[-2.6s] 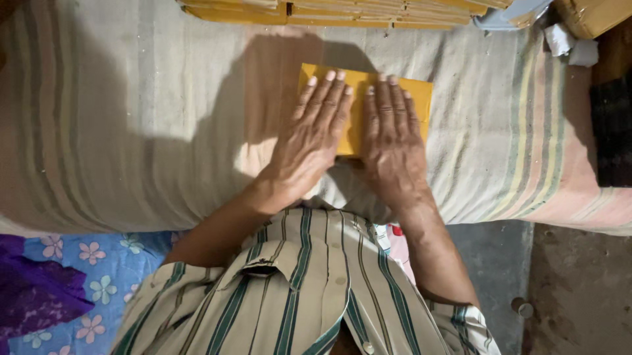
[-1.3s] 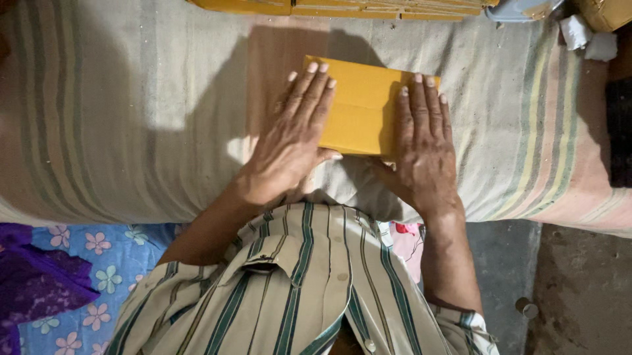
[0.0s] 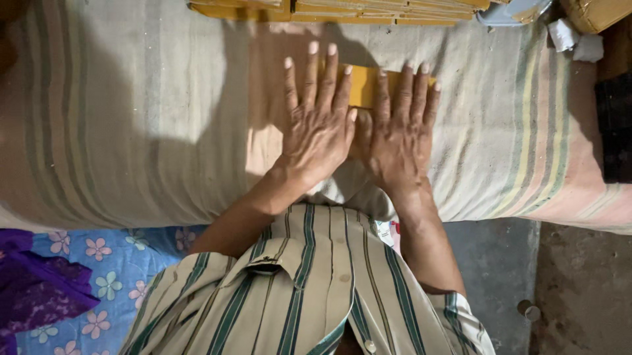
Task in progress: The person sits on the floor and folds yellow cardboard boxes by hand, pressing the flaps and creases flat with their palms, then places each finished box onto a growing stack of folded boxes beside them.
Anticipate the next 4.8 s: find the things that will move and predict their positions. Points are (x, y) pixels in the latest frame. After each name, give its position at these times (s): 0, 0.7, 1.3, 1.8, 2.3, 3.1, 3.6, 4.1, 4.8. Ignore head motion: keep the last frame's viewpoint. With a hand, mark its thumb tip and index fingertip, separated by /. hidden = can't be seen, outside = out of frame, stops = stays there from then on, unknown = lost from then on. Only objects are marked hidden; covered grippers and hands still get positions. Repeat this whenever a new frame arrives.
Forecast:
left hand: (352, 111)/(341, 65) (349, 72)/(351, 58) (355, 71)/(349, 68) (365, 66)/(350, 68) (358, 71)/(354, 65) (340, 89)/(335, 48) (341, 80)/(332, 39) (340, 83)/(329, 39) (349, 86)/(349, 46)
right hand: (366, 110)/(390, 71) (371, 77)/(381, 69) (374, 74)/(386, 75) (375, 71)/(395, 77) (371, 82)/(382, 73) (391, 90)/(416, 55) (386, 85)/(411, 50) (389, 88)/(413, 53) (375, 85)/(397, 50)

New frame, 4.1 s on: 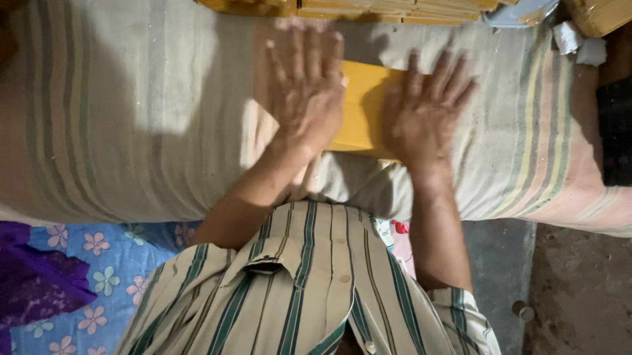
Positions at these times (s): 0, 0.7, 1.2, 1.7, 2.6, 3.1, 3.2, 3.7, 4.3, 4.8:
small yellow cardboard box: (367, 108) (369, 109) (370, 111) (371, 111) (374, 109) (370, 107) (371, 108) (367, 104) (371, 113) (374, 85)
left hand: (343, 80)/(333, 36) (353, 84)/(353, 44) (352, 88)/(363, 59) (352, 74)/(351, 63) (360, 104)/(369, 62) (331, 160)/(341, 81) (329, 158)/(335, 85) (326, 86)/(316, 72) (329, 108)/(328, 75) (324, 90)/(312, 36)
right hand: (394, 87)/(418, 52) (379, 83)/(402, 49) (365, 84)/(374, 55) (368, 75)/(379, 67) (356, 128)/(392, 69) (352, 146)/(371, 79) (370, 156)/(390, 86) (415, 102)/(424, 89) (419, 122)/(416, 102) (421, 112)/(437, 73)

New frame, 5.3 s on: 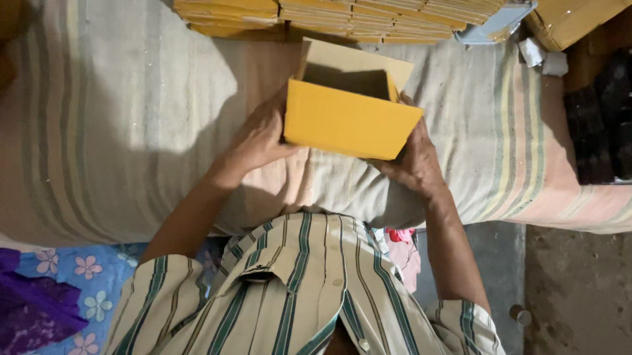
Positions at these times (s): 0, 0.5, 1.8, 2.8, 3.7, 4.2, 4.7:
small yellow cardboard box: (351, 105) (345, 122) (344, 127) (344, 125) (345, 124) (341, 129) (339, 129)
left hand: (301, 144)/(292, 81) (314, 194)/(288, 106) (322, 178)/(312, 124) (323, 165)/(318, 134) (305, 132)/(284, 82) (310, 129)/(307, 112) (303, 127)/(300, 82)
right hand: (369, 164)/(387, 110) (380, 192)/(402, 122) (387, 135)/(394, 117) (381, 168)/(378, 141) (384, 146)/(417, 105) (391, 130)/(389, 118) (356, 131)/(393, 98)

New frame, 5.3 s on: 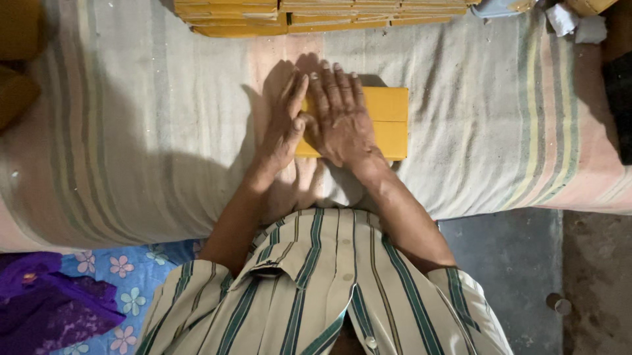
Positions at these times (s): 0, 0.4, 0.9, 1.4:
left hand: (296, 122)/(300, 79) (371, 120)/(361, 75) (349, 104)/(341, 82) (323, 79)/(317, 88)
right hand: (303, 111)/(313, 73) (322, 119)/(333, 76) (369, 99)/(387, 73) (359, 91)/(369, 84)

